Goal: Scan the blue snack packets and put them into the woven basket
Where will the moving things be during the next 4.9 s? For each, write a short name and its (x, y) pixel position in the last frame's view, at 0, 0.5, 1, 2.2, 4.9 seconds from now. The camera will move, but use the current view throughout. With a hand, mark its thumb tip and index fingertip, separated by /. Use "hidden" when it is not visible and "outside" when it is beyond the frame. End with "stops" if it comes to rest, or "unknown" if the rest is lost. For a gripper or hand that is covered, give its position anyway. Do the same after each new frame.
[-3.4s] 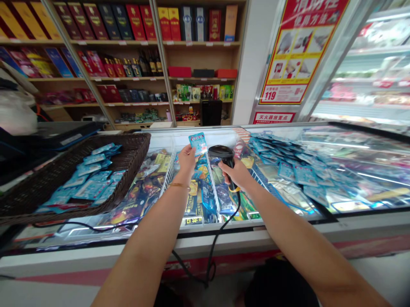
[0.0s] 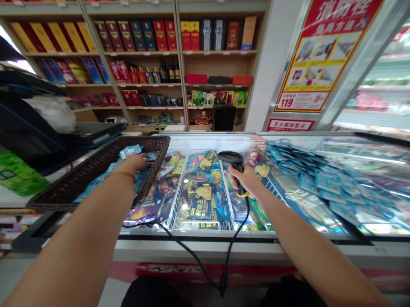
black handheld barcode scanner: (235, 165) (234, 165) (234, 164) (234, 165) (245, 156)
blue snack packet: (149, 157) (151, 154) hidden (207, 149) hidden
left hand: (155, 160)/(145, 158) (155, 154)/(152, 153) unknown
right hand: (226, 168)/(232, 169) (226, 169)/(231, 169) (226, 169)/(231, 169) (225, 171)/(230, 172) (235, 157)/(241, 159)

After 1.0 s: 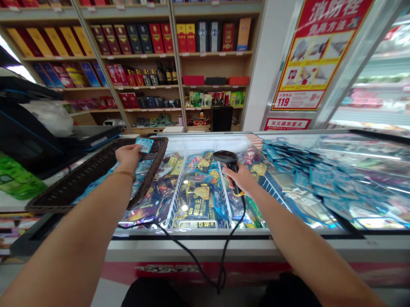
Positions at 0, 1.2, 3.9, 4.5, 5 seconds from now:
black handheld barcode scanner: (230, 164) (229, 165) (241, 156) (242, 161) (242, 161)
right hand: (222, 168)/(227, 169) (221, 170)/(226, 172) (231, 157)/(237, 159) (232, 162)/(239, 166) (232, 164)/(238, 165)

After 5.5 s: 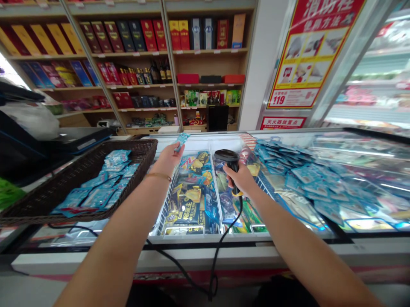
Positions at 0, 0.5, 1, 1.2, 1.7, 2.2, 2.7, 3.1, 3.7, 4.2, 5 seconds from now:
black handheld barcode scanner: (231, 163) (229, 164) (225, 164) (224, 165) (223, 165) (256, 155) (346, 165) (344, 169) (250, 157) (232, 167) (230, 166)
blue snack packet: (181, 141) (193, 153) (194, 149) (194, 149) (194, 149) (218, 151) (301, 152) hidden hidden hidden hidden
left hand: (180, 143)/(175, 140) (197, 159)/(191, 156) (198, 152)/(193, 155) (197, 153)/(193, 155) (196, 154)/(192, 155) (220, 155)/(214, 157) (302, 159)/(293, 160) (284, 158)/(283, 152) (183, 142)/(184, 137) unknown
right hand: (222, 167)/(227, 168) (220, 169)/(226, 169) (218, 172)/(224, 173) (217, 173)/(223, 173) (216, 174)/(222, 174) (245, 156)/(252, 160) (328, 161)/(337, 168) (326, 164)/(336, 170) (238, 156)/(246, 160) (222, 166)/(230, 170) (220, 169)/(227, 170)

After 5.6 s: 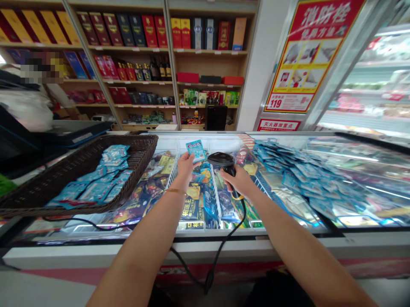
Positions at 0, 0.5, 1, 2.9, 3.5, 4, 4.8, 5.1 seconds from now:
black handheld barcode scanner: (226, 165) (226, 165) (256, 158) (229, 162) (228, 165) stops
blue snack packet: (196, 151) (197, 152) (220, 154) hidden hidden hidden hidden hidden
blue snack packet: hidden hidden hidden hidden hidden (134, 151) (198, 148) (200, 150)
left hand: (198, 151)/(196, 153) (199, 151)/(197, 154) (218, 156)/(215, 155) unknown
right hand: (219, 172)/(223, 172) (219, 173)/(225, 174) (246, 160)/(252, 164) (219, 162)/(226, 165) (220, 168)/(226, 171) stops

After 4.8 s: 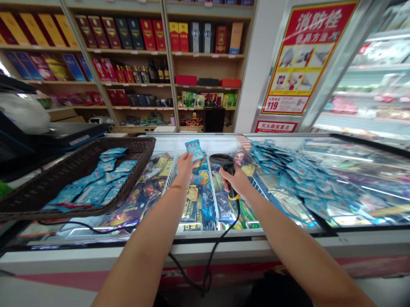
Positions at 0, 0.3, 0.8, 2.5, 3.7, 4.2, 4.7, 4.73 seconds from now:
black handheld barcode scanner: (225, 167) (225, 167) (224, 167) (343, 166) (231, 163) (230, 164) (226, 166) (226, 165)
blue snack packet: hidden hidden hidden hidden hidden (146, 125) (196, 149) (196, 150)
left hand: (195, 149)/(193, 151) (198, 153)/(197, 155) (197, 153)/(197, 155) (292, 156)/(289, 152) unknown
right hand: (216, 170)/(222, 171) (217, 172)/(220, 172) (216, 172)/(221, 173) (328, 161)/(335, 167) (222, 162)/(229, 166) (219, 164)/(227, 168) (218, 167)/(224, 169) (217, 167)/(223, 169)

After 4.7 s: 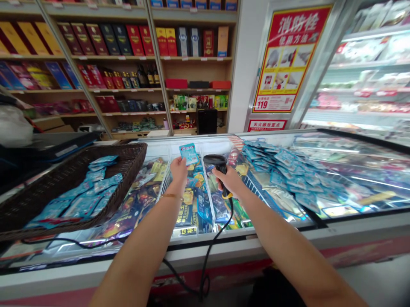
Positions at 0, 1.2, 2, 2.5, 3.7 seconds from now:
black handheld barcode scanner: (218, 167) (215, 169) (311, 155) (306, 155) (224, 168)
blue snack packet: (188, 154) (190, 156) (258, 142) hidden hidden
left hand: (185, 158)/(185, 158) (188, 161)/(186, 160) (254, 143)/(251, 142) (264, 146)/(261, 143) unknown
right hand: (210, 170)/(216, 171) (207, 175)/(213, 175) (297, 153)/(305, 157) (292, 153)/(301, 157) (214, 170)/(222, 170)

